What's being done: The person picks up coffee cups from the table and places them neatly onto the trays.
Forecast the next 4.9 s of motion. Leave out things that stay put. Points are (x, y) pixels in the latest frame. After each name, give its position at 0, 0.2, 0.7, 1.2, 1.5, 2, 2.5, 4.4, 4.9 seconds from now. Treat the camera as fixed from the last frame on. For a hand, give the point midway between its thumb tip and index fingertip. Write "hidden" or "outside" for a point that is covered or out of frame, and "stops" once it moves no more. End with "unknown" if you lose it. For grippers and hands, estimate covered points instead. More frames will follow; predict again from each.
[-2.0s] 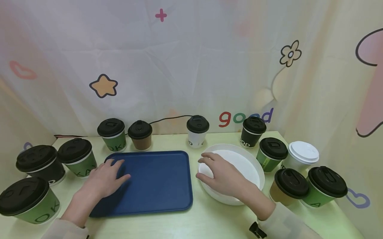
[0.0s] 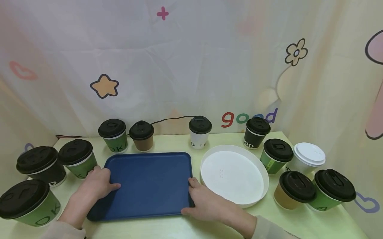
green coffee cup with black lid: (31, 203) (31, 203) (31, 203) (31, 203) (31, 203) (31, 203) (31, 203) (31, 203) (40, 200)
left hand: (120, 179) (120, 181) (119, 183) (116, 179) (111, 178) (106, 180) (100, 179) unknown

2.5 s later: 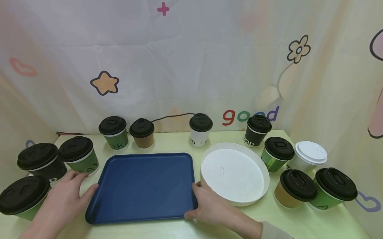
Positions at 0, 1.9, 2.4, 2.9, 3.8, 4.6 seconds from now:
green coffee cup with black lid: (29, 200) (29, 200) (40, 197) (49, 194) (129, 177) (167, 165)

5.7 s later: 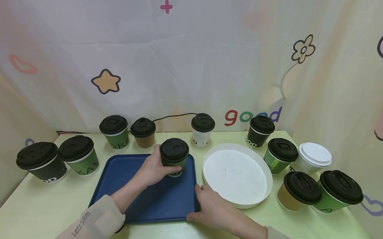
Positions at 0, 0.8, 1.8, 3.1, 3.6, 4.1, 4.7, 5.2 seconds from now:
black coffee cup with black lid: (42, 163) (42, 163) (42, 163) (42, 163) (42, 163) (45, 162) (43, 164) (35, 170)
left hand: (176, 154) (167, 154) (127, 170) unknown

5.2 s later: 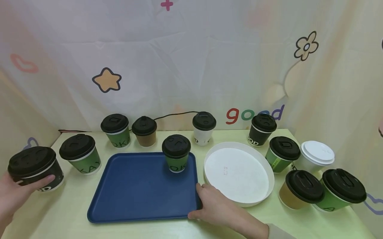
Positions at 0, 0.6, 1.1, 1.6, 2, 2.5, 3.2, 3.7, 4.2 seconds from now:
black coffee cup with black lid: (37, 169) (48, 176) (94, 172) (129, 168) (141, 165) (143, 159) (147, 153) stops
left hand: (55, 161) (67, 169) (107, 168) (137, 165) (148, 163) (151, 156) (155, 151) (142, 161) (121, 173)

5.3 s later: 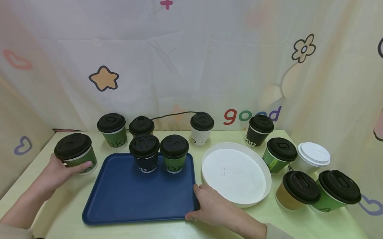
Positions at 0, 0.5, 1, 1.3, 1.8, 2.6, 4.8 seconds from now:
green coffee cup with black lid: (77, 153) (79, 154) (87, 154) (100, 158) (114, 161) (115, 155) (115, 154)
left hand: (95, 151) (95, 149) (100, 151) (111, 154) (123, 157) (125, 152) unknown

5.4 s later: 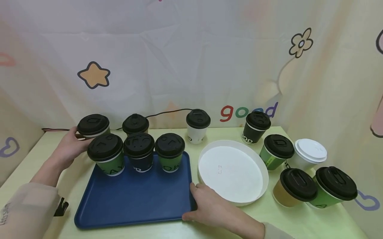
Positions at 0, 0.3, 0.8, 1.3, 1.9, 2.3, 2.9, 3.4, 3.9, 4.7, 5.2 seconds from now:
green coffee cup with black lid: (96, 131) (84, 136) (72, 146) (63, 151) (62, 168) (85, 175) (117, 185) (148, 184) (165, 182) (171, 179) (171, 180)
left hand: (100, 132) (98, 135) (87, 138) (79, 144) (79, 164) (97, 171) (128, 178) (156, 179) (171, 177) (172, 180) (149, 185)

